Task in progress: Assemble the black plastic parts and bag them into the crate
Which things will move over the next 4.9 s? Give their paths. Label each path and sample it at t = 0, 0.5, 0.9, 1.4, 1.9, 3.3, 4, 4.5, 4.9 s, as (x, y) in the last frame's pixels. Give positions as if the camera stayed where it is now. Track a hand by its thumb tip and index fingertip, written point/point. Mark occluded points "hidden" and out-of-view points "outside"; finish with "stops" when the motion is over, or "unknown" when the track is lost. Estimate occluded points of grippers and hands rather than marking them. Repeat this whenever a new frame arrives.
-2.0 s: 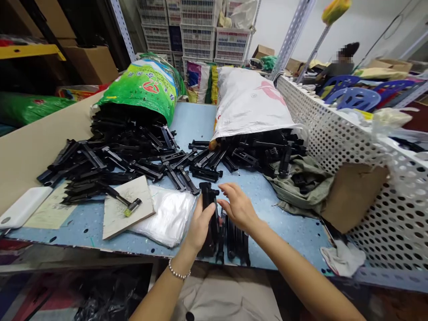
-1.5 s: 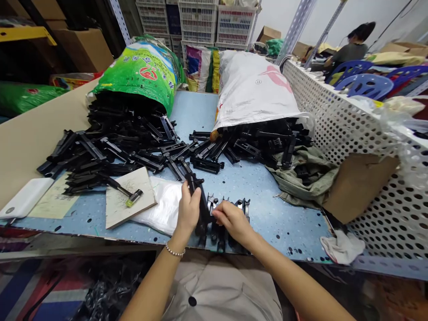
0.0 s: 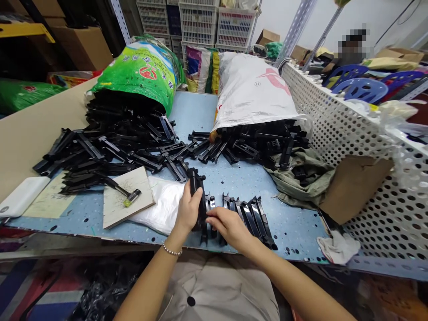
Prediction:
black plastic part: (208, 220) (210, 220) (210, 220) (204, 222) (208, 210) (181, 213) (184, 213) hidden hidden
black plastic part: (199, 198) (204, 216) (200, 216) (195, 216) (196, 213) (169, 222) (170, 219) hidden hidden
clear plastic bag: hidden hidden hidden hidden hidden (173, 203) (181, 213) hidden hidden
left hand: (198, 190)/(196, 180) (206, 213)/(201, 206) (200, 213)/(197, 207) (197, 212)/(191, 209) (184, 214)/(184, 214) (156, 205)/(166, 189) (172, 271)/(184, 245) unknown
right hand: (209, 221)/(207, 223) (219, 161)/(214, 160) (247, 210)/(245, 200) (251, 228)/(249, 208) (208, 230)/(210, 213) (194, 215)/(179, 226) (185, 234)/(180, 233) (222, 228)/(226, 223) (223, 226)/(224, 225)

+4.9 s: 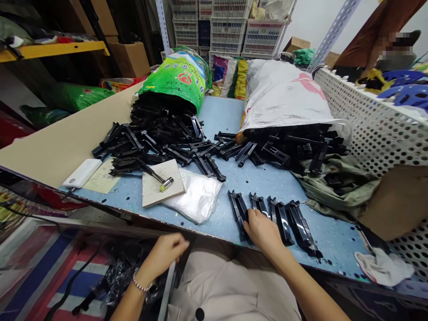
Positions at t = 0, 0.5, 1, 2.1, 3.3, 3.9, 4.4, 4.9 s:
pair of black plastic parts: (239, 215) (231, 195) (210, 186) hidden hidden hidden hidden hidden
pair of black plastic parts: (258, 205) (258, 205) (258, 205) (258, 205) (254, 220) (245, 201) (222, 186) (223, 188)
clear plastic bag: hidden (202, 195) (195, 196) (196, 195) (150, 273) hidden hidden hidden
left hand: (185, 245)/(182, 256) (201, 192)/(199, 197) (193, 191)/(189, 195) (184, 198)/(187, 200) (166, 299)/(166, 298) (210, 195)/(205, 200) (200, 194)/(197, 195) (194, 197)/(200, 199)
right hand: (249, 221)/(249, 220) (232, 207)/(228, 204) (211, 195)/(209, 196) unknown

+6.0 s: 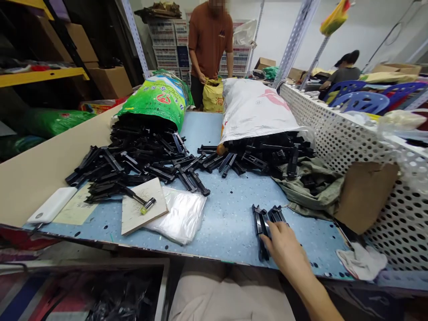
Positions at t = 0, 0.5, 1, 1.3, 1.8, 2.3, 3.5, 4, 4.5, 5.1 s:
pair of black plastic parts: (261, 230) (242, 226) (224, 218) (194, 205) (190, 198) (188, 214) hidden hidden hidden hidden
pair of black plastic parts: (278, 217) (278, 217) (278, 217) (278, 217) (278, 217) (278, 217) (255, 229) (257, 230) (209, 208) (204, 190)
right hand: (260, 237)/(261, 228) (248, 234)/(244, 226) (226, 227)/(220, 228) (200, 218)/(197, 216) (194, 210)/(193, 208) (194, 222)/(191, 225) (262, 238)/(251, 235) (261, 234)/(260, 227) (214, 217)/(212, 215) (209, 196)/(210, 197)

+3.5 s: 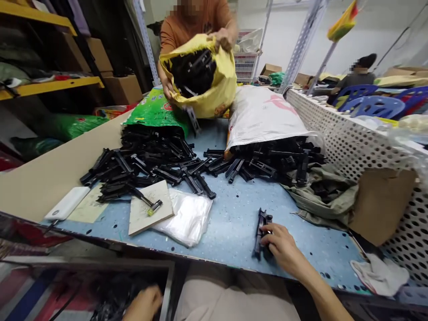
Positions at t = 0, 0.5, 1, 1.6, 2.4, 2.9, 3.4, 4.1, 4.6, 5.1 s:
pair of black plastic parts: (263, 234) (266, 235) (218, 211) (212, 192) (234, 184) (239, 189) (236, 205) (218, 204) (188, 199) (204, 206)
left hand: (168, 279)/(168, 290) (195, 217)/(192, 223) (191, 215)/(187, 218) (192, 217)/(193, 218) (200, 191)/(201, 169) (214, 173)/(210, 161) (199, 219)/(199, 223) (192, 212)/(189, 217) (186, 211)/(187, 215) (180, 217)/(190, 217)
right hand: (270, 243)/(258, 240) (268, 240)/(267, 233) (221, 220)/(218, 218) (215, 199)/(217, 200) (234, 193)/(233, 191) (242, 197)/(239, 196) (238, 217)/(235, 217) (222, 217)/(218, 216) (194, 213)/(193, 212) (208, 219)/(208, 220)

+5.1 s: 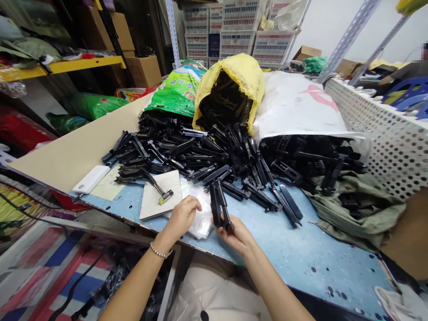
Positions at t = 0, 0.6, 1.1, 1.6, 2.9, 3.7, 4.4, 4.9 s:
pair of black plastic parts: (219, 205) (217, 223) hidden hidden hidden hidden hidden hidden
clear plastic bag: (201, 216) (210, 212) hidden hidden hidden hidden hidden hidden
black plastic part: (291, 202) (291, 202) (291, 202) (285, 217) (259, 240) hidden hidden hidden
black plastic part: hidden hidden (258, 194) (258, 194) (264, 200) (261, 237) (267, 232) (283, 236)
left hand: (192, 209)/(201, 211) (204, 234)/(221, 212) unknown
right hand: (219, 216)/(220, 216) (222, 231)/(220, 230) (265, 216)/(262, 206) (285, 230)/(291, 219) (276, 206)/(272, 202) (278, 210)/(268, 206) (282, 263)/(272, 259) (299, 268)/(290, 258)

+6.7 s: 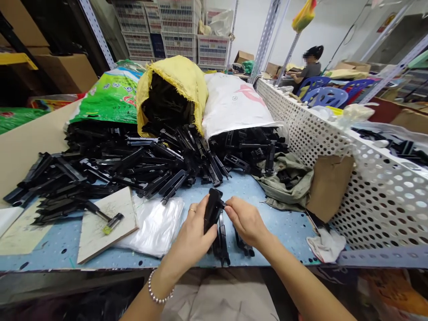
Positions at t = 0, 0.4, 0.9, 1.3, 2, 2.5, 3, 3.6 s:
black plastic part: (212, 212) (196, 215) (211, 231) hidden hidden hidden hidden hidden
black plastic part: hidden hidden (218, 169) (223, 201) (195, 211) (207, 226) hidden hidden
black plastic part: hidden hidden hidden hidden hidden (209, 171) (206, 215) (196, 221)
left hand: (215, 226)/(212, 196) (200, 207)/(193, 189) (207, 226)/(203, 218) (208, 200)/(220, 194) (202, 204)/(195, 188) (207, 223)/(199, 215) (214, 202)/(209, 192) (196, 207)/(198, 201)
right hand: (226, 207)/(225, 213) (205, 239)/(208, 238) (221, 170)/(221, 168) (230, 210)/(225, 215) (209, 225)/(210, 225) (213, 182)/(216, 178) (221, 213)/(216, 206) (204, 234)/(208, 235)

